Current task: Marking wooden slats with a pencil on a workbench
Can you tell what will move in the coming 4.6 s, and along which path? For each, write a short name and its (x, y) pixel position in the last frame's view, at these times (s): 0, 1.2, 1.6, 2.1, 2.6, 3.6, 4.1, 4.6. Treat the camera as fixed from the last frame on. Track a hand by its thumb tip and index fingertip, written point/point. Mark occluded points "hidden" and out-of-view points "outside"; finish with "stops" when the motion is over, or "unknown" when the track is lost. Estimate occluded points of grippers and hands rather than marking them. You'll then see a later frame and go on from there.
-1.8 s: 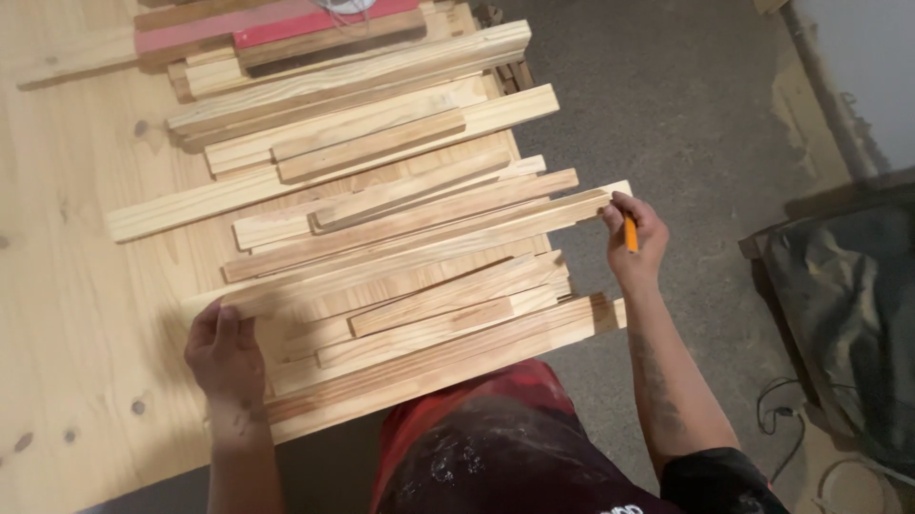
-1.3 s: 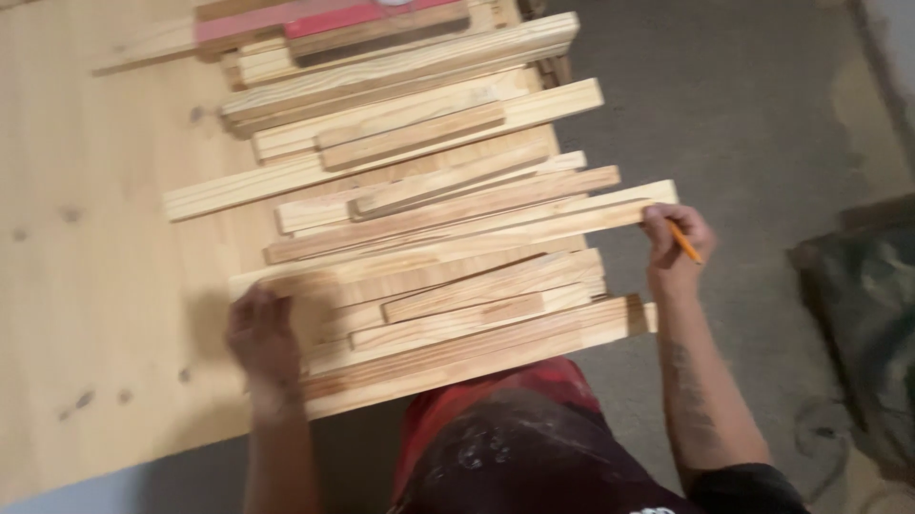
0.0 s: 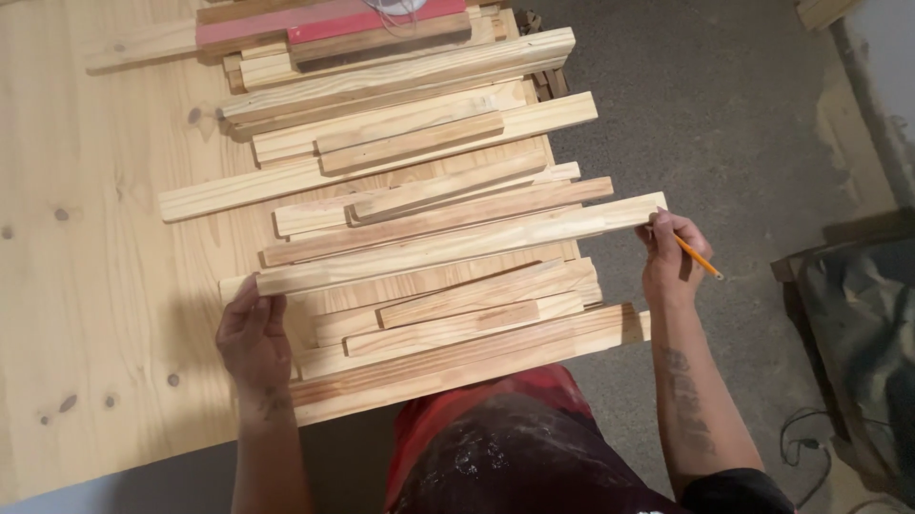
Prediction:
orange carpenter pencil: (693, 254) (678, 250) (690, 251) (695, 254) (693, 253) (684, 257) (676, 253) (662, 242)
left hand: (263, 303)/(257, 295) (254, 300)/(253, 297) (271, 306)/(263, 288) (270, 307)/(263, 282) (266, 309)/(250, 285) (257, 305)/(242, 299) (275, 304)/(262, 292) (293, 301)/(291, 282)
right hand: (661, 216)/(655, 221) (646, 217)/(655, 212) (656, 221)/(658, 206) (664, 218)/(658, 212) (662, 214)/(660, 228) (640, 220)/(641, 211) stops

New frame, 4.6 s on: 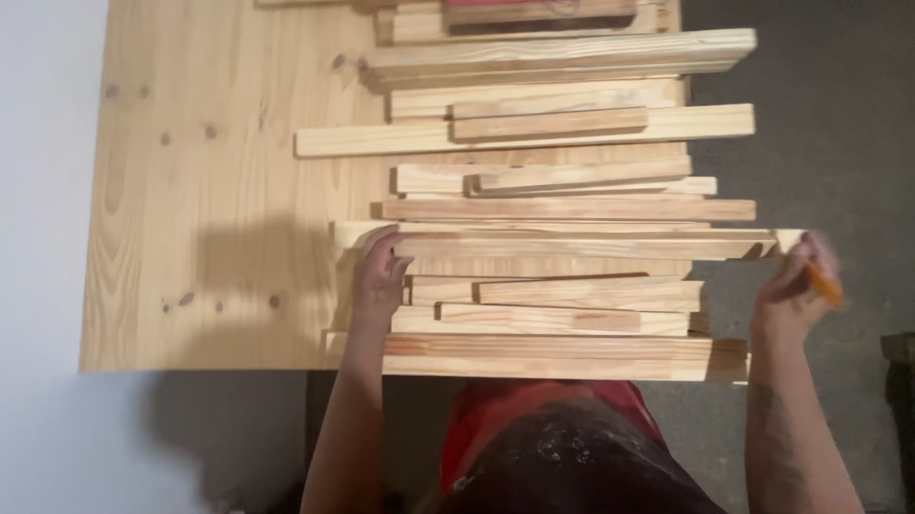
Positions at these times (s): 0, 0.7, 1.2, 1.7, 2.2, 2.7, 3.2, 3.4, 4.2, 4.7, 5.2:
orange carpenter pencil: (821, 283) (429, 219) (425, 220) (425, 218) (439, 217) (440, 215) (733, 267) outside (850, 235) (860, 234) (862, 242)
long pale finger-jointed slat: (583, 247) (546, 243) (535, 247) (530, 248) (529, 248) (530, 248) (537, 258) (551, 247) stops
left hand: (408, 254)/(407, 237) (402, 256)/(398, 226) (407, 258)/(400, 230) (408, 254)/(400, 230) (407, 253)/(396, 229) (409, 252)/(399, 230) (402, 249)/(395, 224) (410, 254)/(407, 231) (429, 252)/(419, 228) stops
right hand: (801, 256)/(797, 242) (392, 241)/(405, 232) (393, 238)/(401, 230) (392, 238)/(399, 232) (405, 230)/(415, 228) (405, 232)/(414, 227) (672, 251)/(685, 257) (855, 249)/(859, 255) (795, 224)/(796, 233) (802, 223)/(807, 231) (806, 228)/(800, 242)

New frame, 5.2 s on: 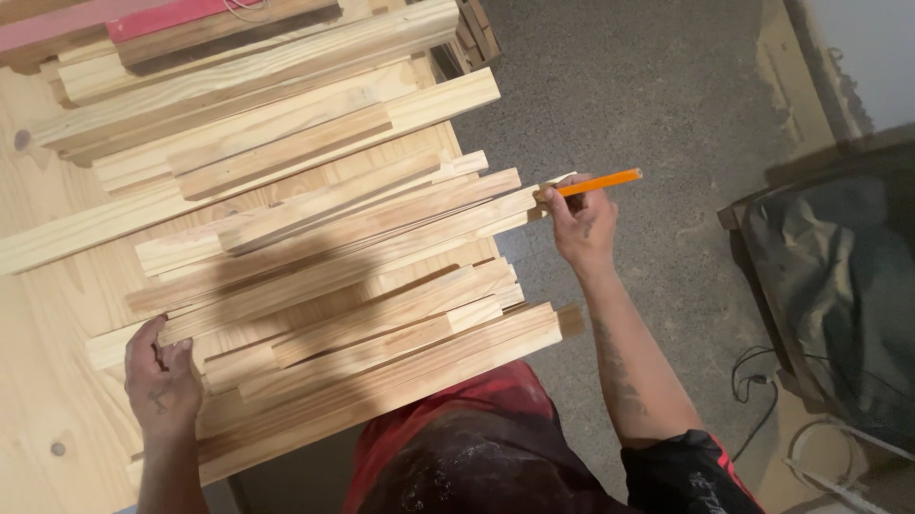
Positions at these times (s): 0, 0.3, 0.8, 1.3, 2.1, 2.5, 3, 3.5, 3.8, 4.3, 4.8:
orange carpenter pencil: (595, 184) (598, 182) (529, 168) (544, 183) (514, 146) (513, 154) (528, 144) (537, 171) (530, 169) (534, 157) (542, 171)
long pale finger-jointed slat: (350, 274) (355, 271) (364, 268) (358, 276) (356, 269) (353, 270) (369, 263) (354, 269) (352, 279) (357, 258) (359, 274)
long reddish-tan wooden slat: (326, 240) (326, 240) (326, 240) (326, 240) (349, 241) (352, 240) (371, 223) (369, 222) (369, 222) (351, 231) (354, 250)
left hand: (182, 342)/(161, 318) (180, 341)/(160, 318) (171, 358)/(179, 345) (142, 372)/(129, 344) (123, 329)/(125, 301) (134, 327)/(131, 301) (141, 299)/(162, 290) (151, 353)/(132, 333) (139, 339)/(117, 378) (158, 312)/(154, 296) (167, 336)/(173, 323)
right hand: (546, 186)/(551, 198) (546, 187)/(548, 193) (543, 192)/(542, 201) (532, 207)/(520, 213) (516, 174)/(517, 174) (516, 189)/(518, 175) (527, 177)/(532, 182) (527, 201)/(529, 198) (527, 201)/(524, 217) (536, 189)/(533, 179) (543, 199)/(543, 191)

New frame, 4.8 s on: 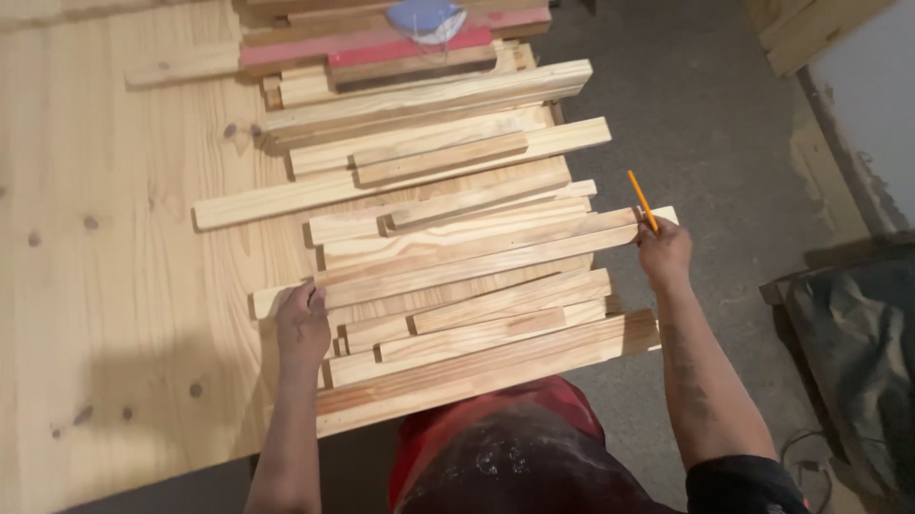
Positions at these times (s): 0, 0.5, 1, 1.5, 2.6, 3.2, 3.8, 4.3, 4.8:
orange carpenter pencil: (643, 203) (650, 204) (701, 148) (759, 214) (675, 76) (582, 56) (550, 48) (547, 46) (548, 56)
long pale finger-jointed slat: (480, 268) (485, 266) (514, 261) stops
long reddish-tan wooden slat: (476, 248) (481, 249) (509, 241) stops
long pine slat with a dark knot: (426, 104) (426, 104) (426, 104) (426, 104) (426, 104) (452, 112) (478, 134) (489, 116) (482, 120)
long pale pine slat: (425, 91) (425, 91) (425, 91) (425, 91) (425, 91) (425, 91) (479, 105) (487, 91) (484, 95)
left hand: (320, 295)/(320, 288) (320, 288)/(314, 279) (534, 322)/(506, 302) (652, 356)/(639, 325) (709, 101)/(677, 104) (588, 36)/(562, 97) (585, 59)/(588, 130) (604, 55)/(573, 65) (593, 55)/(577, 76)
right hand: (643, 226)/(642, 220) (650, 228)/(643, 226) (700, 168)/(677, 178) (751, 238)/(740, 254) (685, 92)/(701, 106) (595, 54)/(582, 75) (563, 36)/(557, 64) (565, 32)/(548, 61) (567, 44)/(554, 69)

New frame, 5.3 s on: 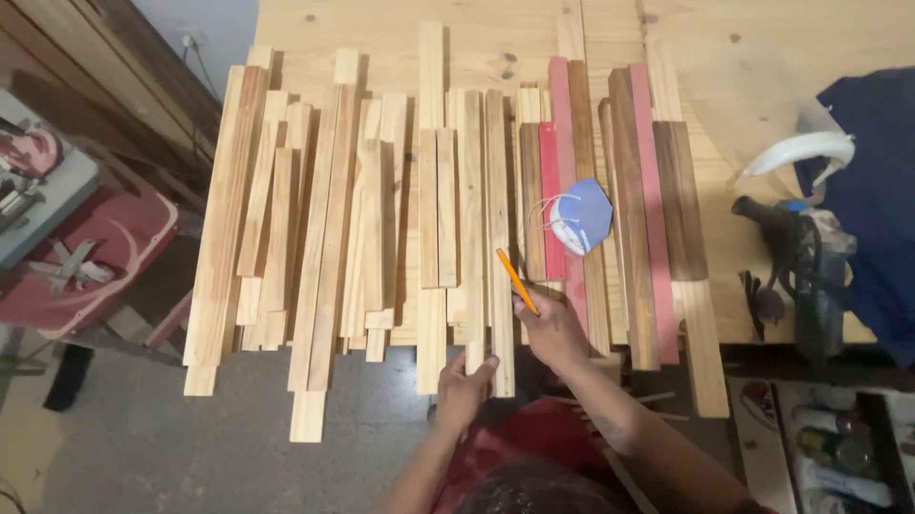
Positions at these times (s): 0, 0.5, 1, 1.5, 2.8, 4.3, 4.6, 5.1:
orange carpenter pencil: (518, 281) (517, 268) (506, 271) (505, 270) (487, 151) (513, 143) (512, 137) (506, 129)
long pale pine slat: (499, 243) (496, 226) stops
left hand: (494, 359)/(492, 350) (474, 354)/(476, 370) (497, 366)/(485, 363) (495, 366)/(488, 359) (474, 370)/(479, 367) (479, 383)/(483, 367) (479, 382)/(477, 362) (493, 363)/(472, 349)
right hand: (515, 295)/(515, 284) (521, 276)/(510, 282) (515, 281)/(504, 273) (519, 275)/(504, 268) (502, 160)/(500, 164) (510, 143)/(505, 158) stops

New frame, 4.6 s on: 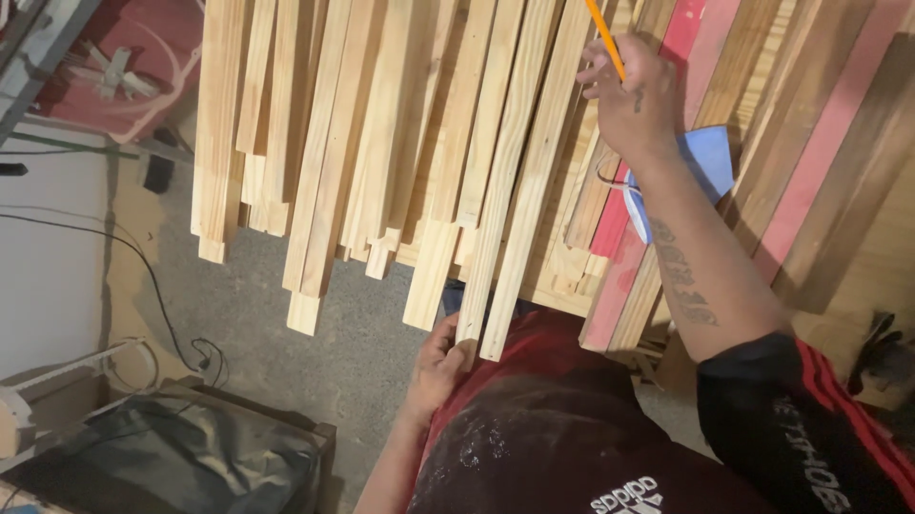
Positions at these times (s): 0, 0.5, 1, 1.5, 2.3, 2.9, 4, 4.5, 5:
orange carpenter pencil: (605, 36) (596, 19) (592, 22) (595, 20) (593, 19) (616, 5) outside outside outside
long pine slat with a dark knot: (502, 168) (508, 166) (509, 159) (510, 159) (515, 161) (529, 141) (585, 135) (590, 142) (565, 154)
left hand: (466, 343)/(474, 315) (482, 336)/(470, 304) (485, 336)/(459, 309) (489, 341)/(467, 312) (481, 334)/(468, 300) (465, 338)/(445, 321) (442, 334)/(438, 319) (448, 348)/(442, 330) (452, 355)/(451, 330)
right hand: (597, 46)/(586, 61) (596, 50)/(584, 53) (588, 42)/(585, 47) (591, 43)/(586, 51) (592, 44)/(588, 53) (605, 45)/outside (702, 10)/outside (673, 30)/(652, 20) (671, 9)/outside

